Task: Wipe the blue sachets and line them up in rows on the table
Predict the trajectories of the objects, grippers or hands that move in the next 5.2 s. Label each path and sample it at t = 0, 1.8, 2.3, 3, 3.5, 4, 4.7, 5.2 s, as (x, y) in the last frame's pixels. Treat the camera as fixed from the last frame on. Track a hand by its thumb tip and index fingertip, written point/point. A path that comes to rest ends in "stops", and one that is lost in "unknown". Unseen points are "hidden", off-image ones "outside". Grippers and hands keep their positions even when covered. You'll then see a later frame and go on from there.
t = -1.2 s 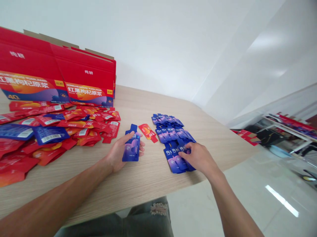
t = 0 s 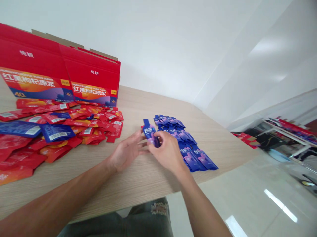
blue sachet: (59, 115) (59, 115) (71, 116) (96, 106) (130, 127) (145, 130) (180, 133) (179, 133)
left hand: (142, 131)/(150, 130) (149, 142)/(149, 140) (145, 144)/(147, 142) (136, 135)/(136, 128) (126, 121)/(134, 122) (142, 134)/(147, 130) (147, 143)/(148, 133) (148, 144)/(149, 133)
right hand: (151, 142)/(152, 138) (97, 123)/(89, 121) (81, 121)/(82, 111) (112, 113)/(106, 98) (129, 136)/(134, 129) (143, 137)/(147, 132) (177, 134)/(182, 135) (176, 133)/(182, 136)

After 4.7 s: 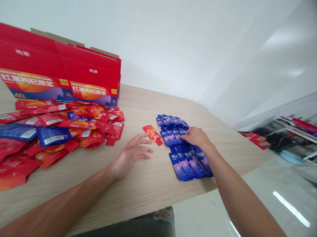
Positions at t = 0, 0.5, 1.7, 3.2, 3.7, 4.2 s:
blue sachet: (54, 136) (54, 136) (54, 136) (54, 136) (43, 138) (95, 125)
left hand: (148, 148)/(150, 136) (149, 149)/(150, 136) (149, 150)/(150, 137) (151, 155)/(150, 141) (145, 142)/(144, 138) (133, 138)/(133, 131)
right hand: (181, 135)/(187, 137) (180, 134)/(186, 138) (179, 133)/(188, 127) (145, 124)/(147, 120) (37, 150)/(49, 138) (111, 121)/(105, 119)

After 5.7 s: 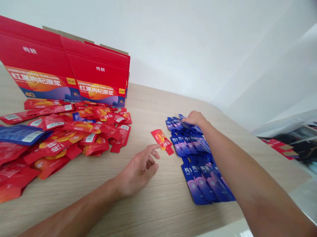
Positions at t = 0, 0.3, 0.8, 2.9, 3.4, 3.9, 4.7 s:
blue sachet: (79, 117) (79, 117) (79, 117) (77, 117) (92, 99) (150, 133) (228, 171)
left hand: (158, 165)/(161, 149) (157, 165)/(162, 150) (157, 166)/(162, 151) (161, 178)/(167, 163) (135, 134)/(143, 137) (145, 136)/(138, 139) (164, 167)/(161, 167)
right hand: (181, 121)/(188, 120) (179, 124)/(188, 121) (179, 124)/(188, 121) (72, 122)/(80, 117) (95, 94)/(107, 100) (149, 142)/(161, 124) (214, 175)/(222, 170)

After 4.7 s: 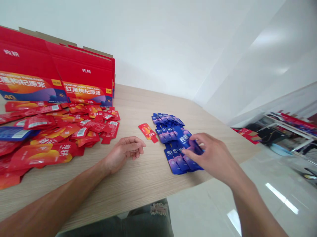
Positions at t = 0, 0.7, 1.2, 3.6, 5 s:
blue sachet: (190, 143) (196, 156) stops
blue sachet: (14, 134) (14, 134) (14, 134) (90, 107) (132, 131)
left hand: (145, 145)/(144, 149) (146, 148)/(146, 149) (146, 149)/(146, 150) (116, 120)/(127, 125) (134, 131)/(135, 138)
right hand: (184, 150)/(189, 145) (191, 152)/(198, 156) (189, 149)/(195, 155) (94, 107)/(95, 108) (131, 141)/(136, 134)

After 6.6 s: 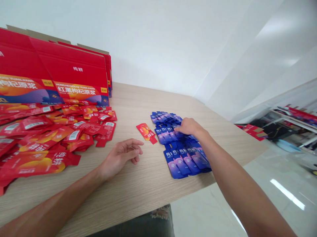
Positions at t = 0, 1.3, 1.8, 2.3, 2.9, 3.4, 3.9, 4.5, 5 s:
blue sachet: (180, 130) (188, 132) (187, 131) hidden hidden hidden hidden hidden hidden
left hand: (143, 151)/(144, 146) (143, 154)/(145, 148) (144, 153)/(145, 149) (144, 153)/(146, 152) (143, 153)/(146, 154) (143, 154)/(146, 154) (143, 154)/(146, 155) (143, 155)/(144, 155) (137, 142)/(145, 140)
right hand: (175, 129)/(181, 128) (180, 126)/(188, 134) (181, 125)/(188, 132) unknown

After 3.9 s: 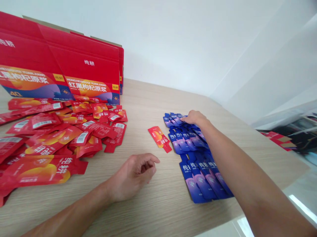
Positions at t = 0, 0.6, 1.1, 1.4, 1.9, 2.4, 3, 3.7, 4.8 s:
red sachet: (160, 139) (160, 139) (160, 139) (163, 142) (140, 129) (149, 123) (159, 121) stops
red sachet: hidden hidden hidden hidden hidden (122, 115) (122, 115) (121, 115) (140, 119)
left hand: (159, 169)/(160, 167) (159, 170)/(159, 168) (150, 149)/(158, 147) (155, 142)/(167, 140) (144, 129)/(140, 121) (149, 129)/(151, 124) (154, 123)/(155, 113) (114, 116)/(114, 117) (141, 125)/(142, 124)
right hand: (178, 120)/(188, 117) (178, 120)/(184, 117) (153, 197)/(148, 185) (151, 197)/(147, 186) (149, 200)/(147, 192) (148, 202)/(146, 194) (150, 199)/(147, 191) (153, 198)/(149, 194) (153, 198)/(148, 193)

